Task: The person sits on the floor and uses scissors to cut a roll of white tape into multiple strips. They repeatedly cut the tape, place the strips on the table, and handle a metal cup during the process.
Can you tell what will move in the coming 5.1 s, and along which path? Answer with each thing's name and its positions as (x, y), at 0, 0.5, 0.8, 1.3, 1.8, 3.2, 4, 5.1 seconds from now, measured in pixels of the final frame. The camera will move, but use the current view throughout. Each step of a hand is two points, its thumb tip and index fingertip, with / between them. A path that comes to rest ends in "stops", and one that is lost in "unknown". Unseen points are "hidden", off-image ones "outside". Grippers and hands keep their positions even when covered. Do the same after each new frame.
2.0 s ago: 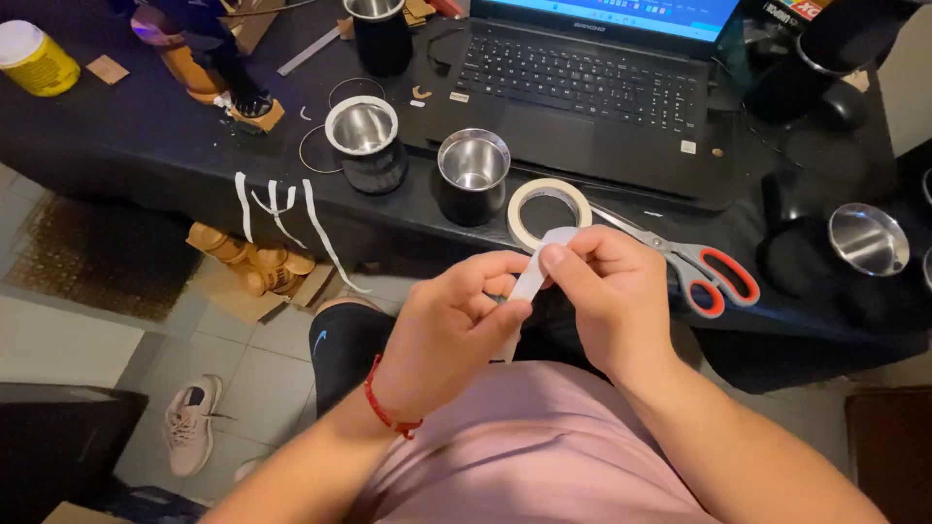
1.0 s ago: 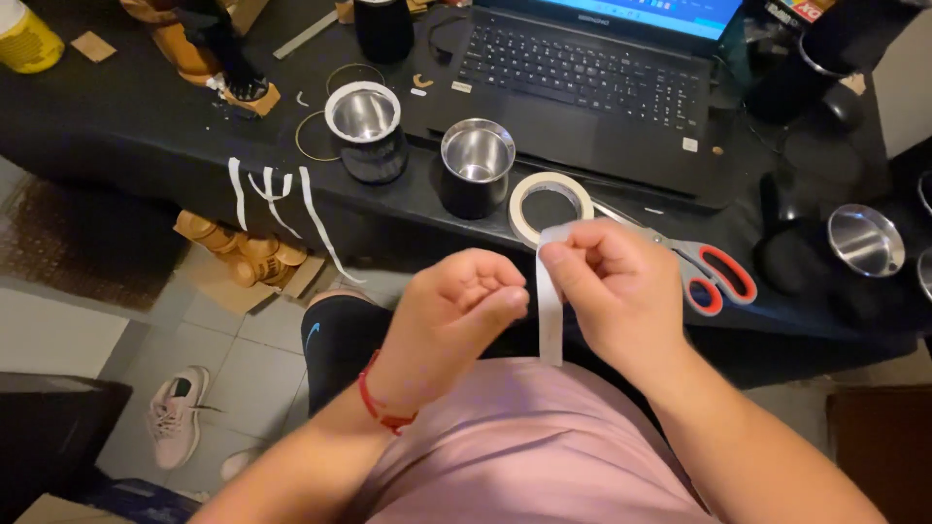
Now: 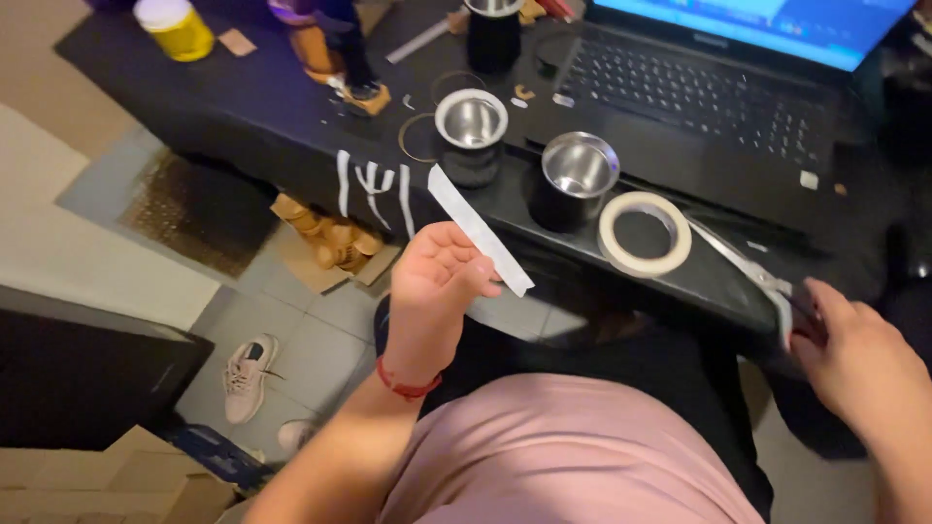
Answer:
white tape strip: (479, 230) (455, 219) (494, 231) (502, 226) (508, 230) (511, 246) (527, 265) (564, 302)
gray and red scissors: (767, 284) (838, 354) (614, 378) (606, 370) (609, 371) (595, 376) (582, 378) (729, 195)
left hand: (488, 264)/(481, 250) (468, 258)/(455, 237) (510, 276)/(497, 249) (520, 275)/(508, 255) (525, 276)/(509, 253) (498, 254)/(504, 263) (494, 208)/(503, 230) (529, 271)/(567, 291)
right hand: (793, 345)/(806, 289) (825, 436)/(813, 353) (650, 459)/(590, 344) (629, 442)/(579, 327) (617, 441)/(582, 333) (603, 444)/(578, 351) (591, 451)/(575, 358) (618, 269)/(667, 185)

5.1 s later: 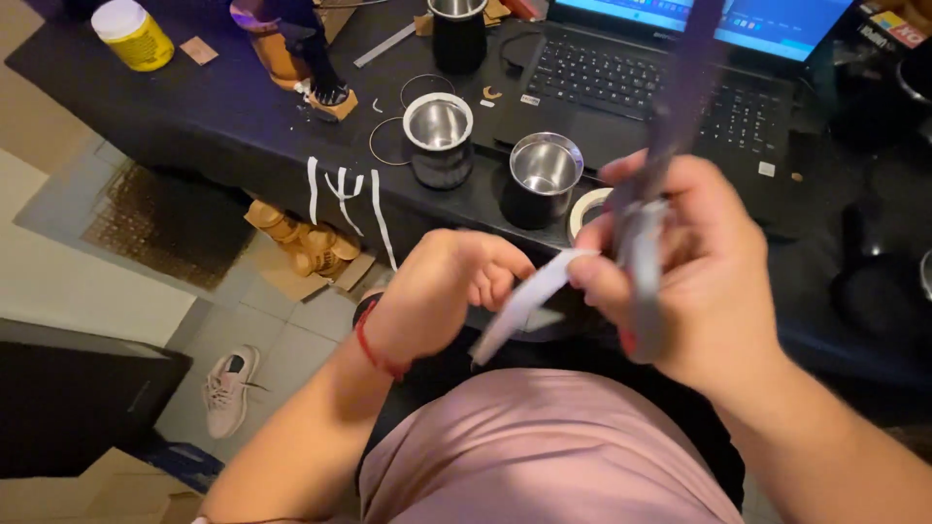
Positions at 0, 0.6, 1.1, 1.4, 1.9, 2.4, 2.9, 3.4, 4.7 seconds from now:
white tape strip: (527, 300) (497, 231) (451, 219) (459, 222) (461, 225) (462, 229) (461, 227) (465, 231) (467, 252)
gray and red scissors: (651, 189) (699, 249) (617, 313) (601, 365) (593, 368) (592, 366) (590, 368) (589, 366) (588, 378)
left hand: (494, 271)/(533, 289) (506, 267)/(517, 274) (455, 242)/(466, 264) (481, 257)/(473, 262) (481, 260)/(479, 275) (482, 262)/(482, 281) (479, 263)/(481, 277) (485, 263)/(484, 281) (448, 211)/(452, 254)
right hand: (572, 265)/(613, 181) (597, 313)/(642, 243) (635, 397)/(601, 269) (624, 437)/(583, 330) (613, 432)/(570, 329) (611, 435)/(568, 330) (616, 440)/(578, 335) (609, 439)/(571, 334) (602, 444)/(570, 348)

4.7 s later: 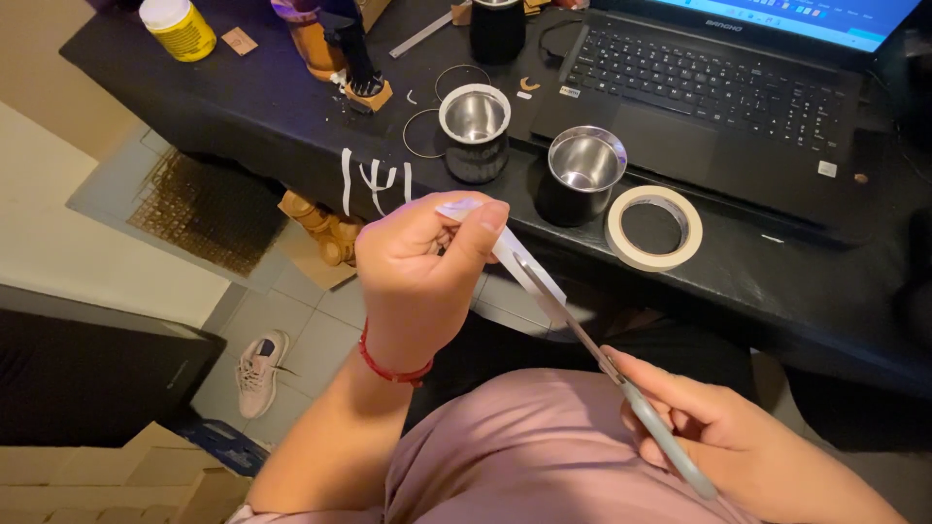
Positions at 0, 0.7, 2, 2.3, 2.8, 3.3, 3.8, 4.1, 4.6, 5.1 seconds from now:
white tape strip: (508, 249) (453, 306) (498, 310) (410, 260) (420, 229) (439, 199) stops
narrow white tape strip: hidden (545, 272) (575, 289) (623, 311) (602, 348) (565, 351) (453, 233) (449, 221) (479, 204) (479, 204)
gray and red scissors: (622, 381) (793, 340) (780, 268) stops
left hand: (490, 205)/(491, 250) (471, 222)/(473, 240) (497, 308)/(514, 265) (408, 217)/(414, 202) (423, 177)/(413, 134) (450, 254)/(472, 248) (445, 214)/(453, 225) (439, 193)/(443, 214) (419, 207)/(435, 264) (490, 216)/(477, 246)
right hand: (635, 451)/(604, 350) (842, 406)/(811, 326) (600, 309)/(580, 253) (639, 333)/(630, 279) (618, 365)/(602, 314) (590, 367)/(586, 324) (546, 352)/(536, 333) (553, 361)/(534, 347) (603, 380)/(584, 358) (679, 383)/(665, 373)

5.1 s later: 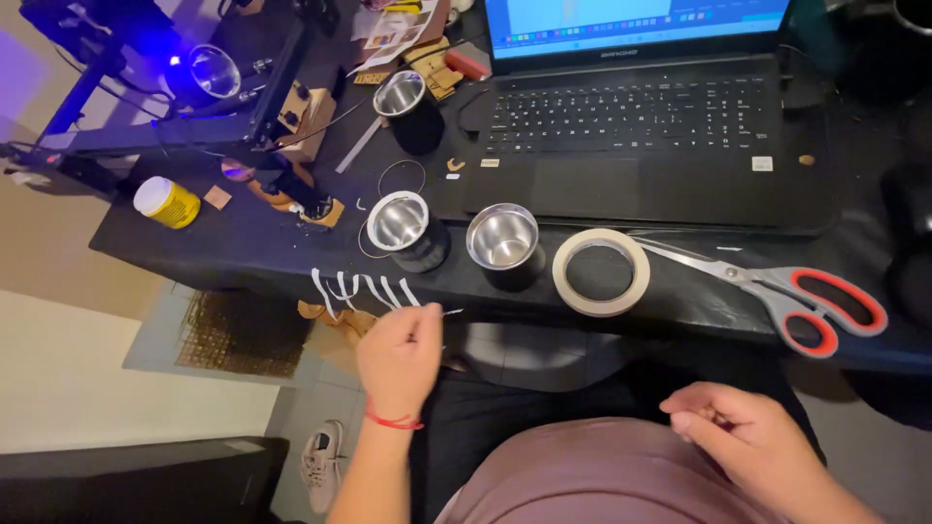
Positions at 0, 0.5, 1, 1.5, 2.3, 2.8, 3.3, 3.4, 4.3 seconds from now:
black metal cup: (408, 231) (408, 231) (408, 231) (411, 228) (536, 416) (596, 405) (634, 406) (655, 398) (657, 383)
long white tape strip: (399, 247) (399, 247) (399, 247) (420, 218) (535, 375) (592, 448) (633, 469) (653, 465) (652, 395)
left hand: (432, 309)/(430, 338) (471, 313)/(475, 330) (358, 287)/(373, 286) (421, 235)/(406, 248) (514, 394)/(515, 391) (545, 438)/(536, 467) (579, 444)/(562, 448) (579, 435)/(541, 441) (589, 412)/(578, 440)
right hand: (677, 421)/(664, 411) (832, 408)/(871, 460) (715, 424)/(760, 447) (682, 448)/(730, 469) (590, 471)/(510, 357) (599, 487)/(604, 342) (606, 471)/(613, 359) (607, 477)/(623, 353) (587, 455)/(646, 350)

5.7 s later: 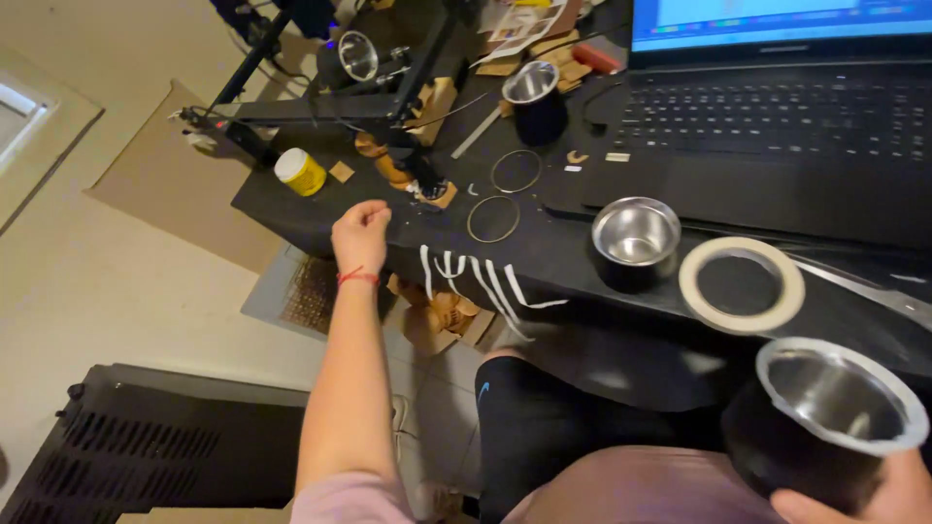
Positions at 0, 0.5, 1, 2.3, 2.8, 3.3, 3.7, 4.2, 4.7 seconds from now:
black metal cup: (820, 422) hidden hidden (794, 439) (777, 458) outside outside (472, 478) (507, 251)
long white tape strip: (837, 438) hidden hidden (772, 491) (718, 393) (703, 425) (445, 357) (388, 500) (312, 452)
left hand: (386, 213)/(386, 208) (401, 188)/(400, 184) (391, 187)/(387, 181) (710, 426)/(721, 454) (638, 342)/(640, 339) (565, 315)/(575, 313) (326, 219)/(332, 223) (300, 485)/(292, 475) (122, 477)/(143, 455)

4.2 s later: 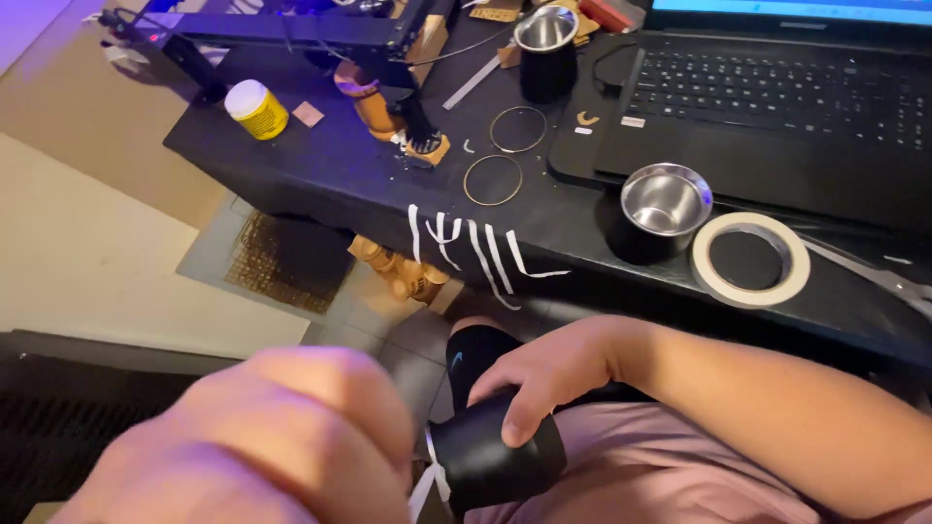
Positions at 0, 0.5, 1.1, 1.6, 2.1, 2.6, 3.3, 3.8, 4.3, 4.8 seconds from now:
black metal cup: (495, 451) (526, 210) (543, 184) stops
long white tape strip: (428, 485) (347, 436) (407, 259) (638, 299) (872, 354) (927, 367) (843, 406) (840, 440) stops
left hand: (349, 479)/(341, 469) (96, 483)/(123, 451) (363, 205)/(370, 214) (647, 467)/(652, 495) (844, 508)/(863, 523) outside (832, 268)/(823, 290) (874, 331)/(913, 285) (880, 345)/(869, 357) (880, 346)/(877, 377)
right hand: (511, 438)/(480, 423) (510, 269)/(531, 199) (520, 229)/(592, 158) (625, 369)/(636, 384) (851, 293)/(845, 295) (923, 285)/(915, 314) (809, 367)/(810, 391) (885, 335)/(873, 277) (879, 306)/(875, 295) (885, 332)/(883, 323)

